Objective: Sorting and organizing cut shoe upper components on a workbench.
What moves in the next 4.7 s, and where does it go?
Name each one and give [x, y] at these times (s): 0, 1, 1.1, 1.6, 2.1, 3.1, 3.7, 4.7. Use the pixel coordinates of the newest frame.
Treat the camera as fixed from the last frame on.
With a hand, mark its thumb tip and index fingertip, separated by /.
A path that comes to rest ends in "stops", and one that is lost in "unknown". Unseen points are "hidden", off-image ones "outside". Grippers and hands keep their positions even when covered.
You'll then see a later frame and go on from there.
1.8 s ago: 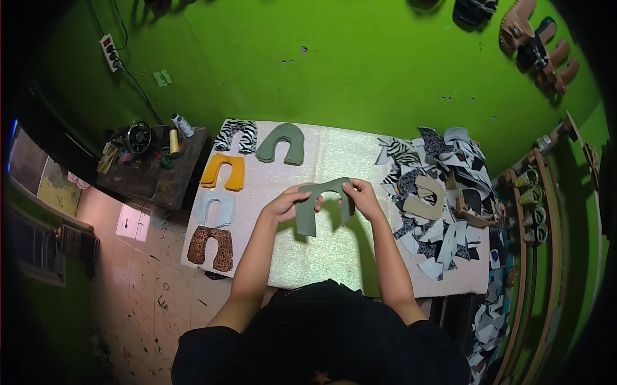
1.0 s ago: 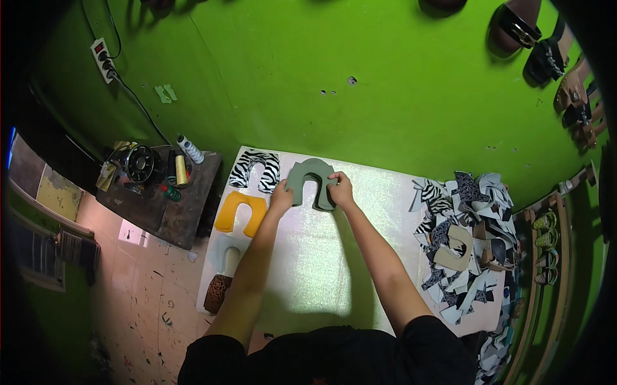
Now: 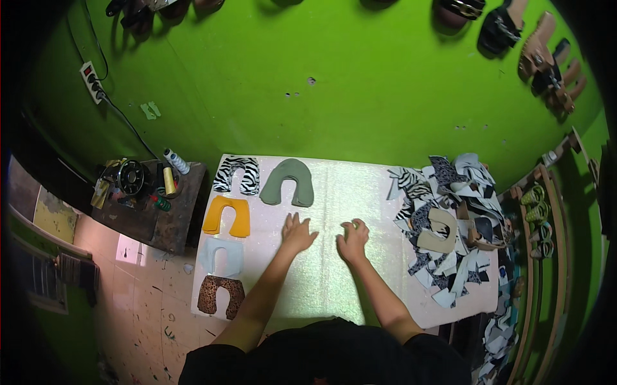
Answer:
green U-shaped shoe upper with beige backing: [444, 220] [444, 220] [445, 221] [447, 221] [448, 222] [419, 245] [378, 275] [302, 203]
left hand: [317, 234]/[308, 220] [430, 253]/[437, 238] [431, 251]/[438, 237] [433, 247]/[437, 238] [437, 243]/[434, 240] [418, 243]/[418, 242] [365, 273]/[362, 267] [280, 218]/[284, 219]
right hand: [340, 237]/[345, 225] [433, 254]/[443, 244] [434, 255]/[444, 245] [436, 253]/[443, 244] [437, 250]/[443, 242] [416, 247]/[413, 240] [383, 273]/[387, 265] [317, 209]/[317, 211]

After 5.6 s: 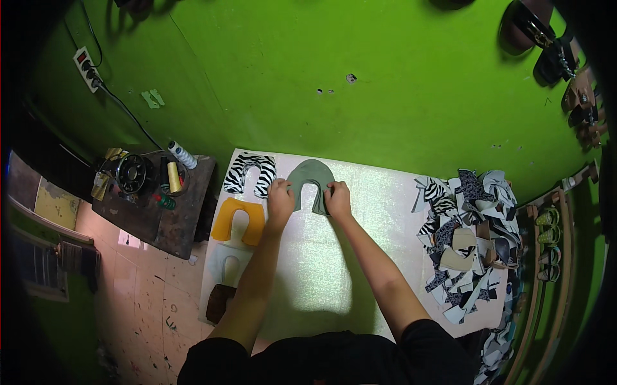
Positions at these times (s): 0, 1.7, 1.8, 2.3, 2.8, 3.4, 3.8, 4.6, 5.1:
green U-shaped shoe upper with beige backing: [465, 241] [465, 241] [467, 240] [470, 240] [468, 240] [470, 242] [469, 240] [459, 253] [417, 280]
left hand: [288, 190]/[288, 183] [449, 268]/[456, 255] [450, 266]/[457, 254] [455, 263]/[461, 253] [451, 266]/[457, 254] [454, 266]/[458, 253] [454, 258]/[456, 251] [456, 258]/[462, 246] [407, 279]/[407, 273]
right hand: [327, 190]/[330, 185] [454, 270]/[462, 262] [452, 270]/[461, 260] [455, 271]/[464, 261] [457, 271]/[465, 262] [457, 268]/[463, 259] [460, 266]/[464, 257] [453, 264]/[463, 251] [422, 273]/[424, 269]

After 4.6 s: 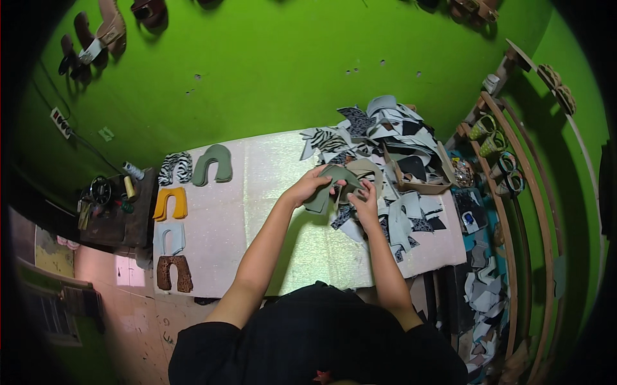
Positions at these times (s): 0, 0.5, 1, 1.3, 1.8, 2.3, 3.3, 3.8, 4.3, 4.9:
green U-shaped shoe upper with beige backing: [337, 175] [275, 198] [237, 205] [230, 205] [219, 215] [223, 201] [217, 155] stops
left hand: [332, 179]/[341, 169] [262, 199]/[266, 197] [223, 210]/[228, 202] [218, 207]/[221, 202] [211, 222]/[218, 213] [205, 203]/[215, 202] [206, 177]/[203, 167] [217, 191]/[210, 178] [256, 216]/[251, 200] [339, 214]/[341, 200]
right hand: [350, 194]/[363, 181] [294, 200]/[299, 198] [249, 219]/[244, 210] [244, 205]/[240, 205] [231, 207]/[232, 211] [242, 209]/[243, 212] [236, 171]/[236, 162] [231, 187]/[236, 170] [273, 207]/[282, 193] [357, 212]/[372, 200]

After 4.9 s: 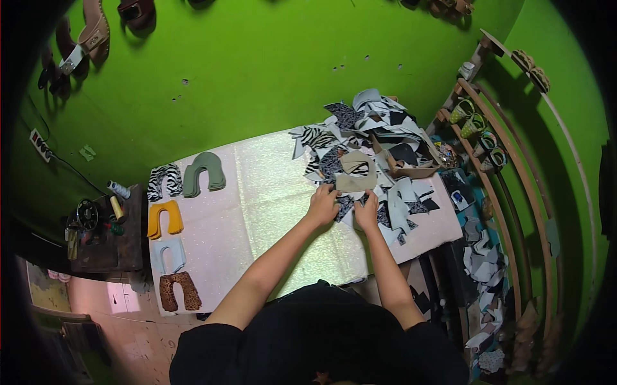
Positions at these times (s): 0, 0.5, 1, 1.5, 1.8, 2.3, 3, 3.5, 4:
green U-shaped shoe upper with beige backing: [360, 161] [361, 161] [361, 161] [362, 161] [360, 161] [356, 159] [294, 193] [245, 196] [207, 168]
left hand: [338, 207]/[339, 193] [360, 196]/[361, 182] [359, 189]/[359, 182] [361, 191]/[360, 182] [359, 185]/[359, 179] [356, 159]/[354, 157] [287, 188]/[285, 189] [237, 222]/[246, 219] [199, 193]/[201, 188]
right hand: [355, 204]/[367, 190] [360, 201]/[371, 192] [361, 198]/[371, 190] [364, 196]/[372, 187] [362, 196]/[369, 186] [362, 195]/[369, 184] [304, 200]/[300, 191] [261, 196]/[259, 196] [228, 171]/[232, 165]

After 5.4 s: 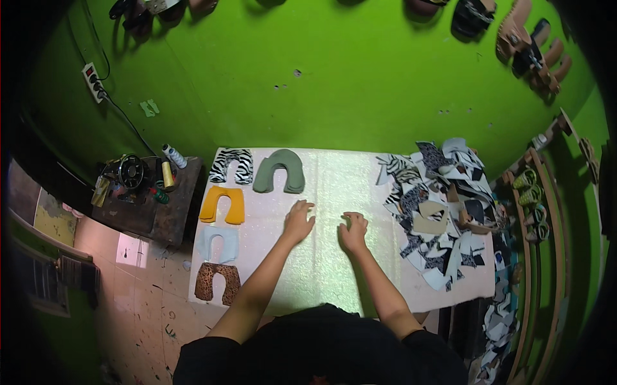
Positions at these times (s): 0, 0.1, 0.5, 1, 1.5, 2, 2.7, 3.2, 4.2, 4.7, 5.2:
green U-shaped shoe upper with beige backing: [436, 210] [436, 210] [436, 210] [436, 210] [437, 208] [432, 208] [433, 208] [435, 208] [434, 208] [440, 209] [411, 227]
left hand: [313, 217]/[311, 205] [331, 229]/[330, 217] [388, 245]/[391, 236] [426, 235]/[429, 227] [429, 231]/[430, 222] [428, 225]/[427, 218] [428, 227]/[428, 219] [430, 222]/[426, 220] [430, 227]/[427, 223] [436, 211]/[432, 207] [411, 229]/[409, 226]
right hand: [341, 225]/[345, 214] [358, 230]/[362, 220] [411, 239]/[421, 230] [427, 242]/[437, 233] [431, 237]/[439, 229] [430, 236]/[438, 227] [430, 234]/[438, 227] [429, 236]/[437, 228] [428, 235]/[437, 227] [428, 236]/[437, 227] [408, 233]/[410, 218]

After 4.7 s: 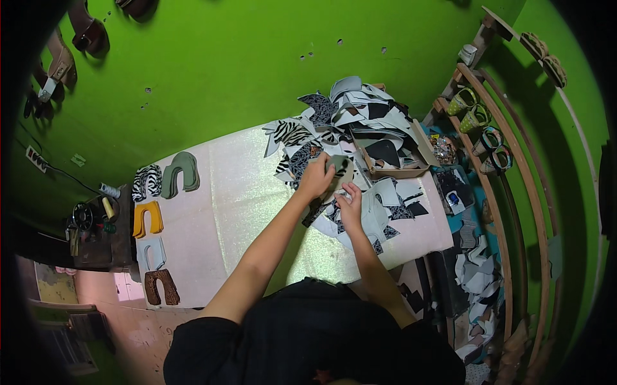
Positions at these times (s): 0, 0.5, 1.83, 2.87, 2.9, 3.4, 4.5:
green U-shaped shoe upper with beige backing: [335, 164] [282, 196] [179, 165] stops
left hand: [332, 167]/[327, 163] [272, 200]/[272, 196] [174, 184]/[173, 178] [206, 207]/[200, 195] [210, 211]/[205, 198] [281, 230]/[280, 217] [336, 198]/[338, 180]
right hand: [336, 196]/[349, 183] [294, 201]/[297, 183] [195, 164]/[199, 158] [216, 204]/[216, 194] [221, 208]/[221, 197] [294, 211]/[299, 199] [337, 185]/[345, 175]

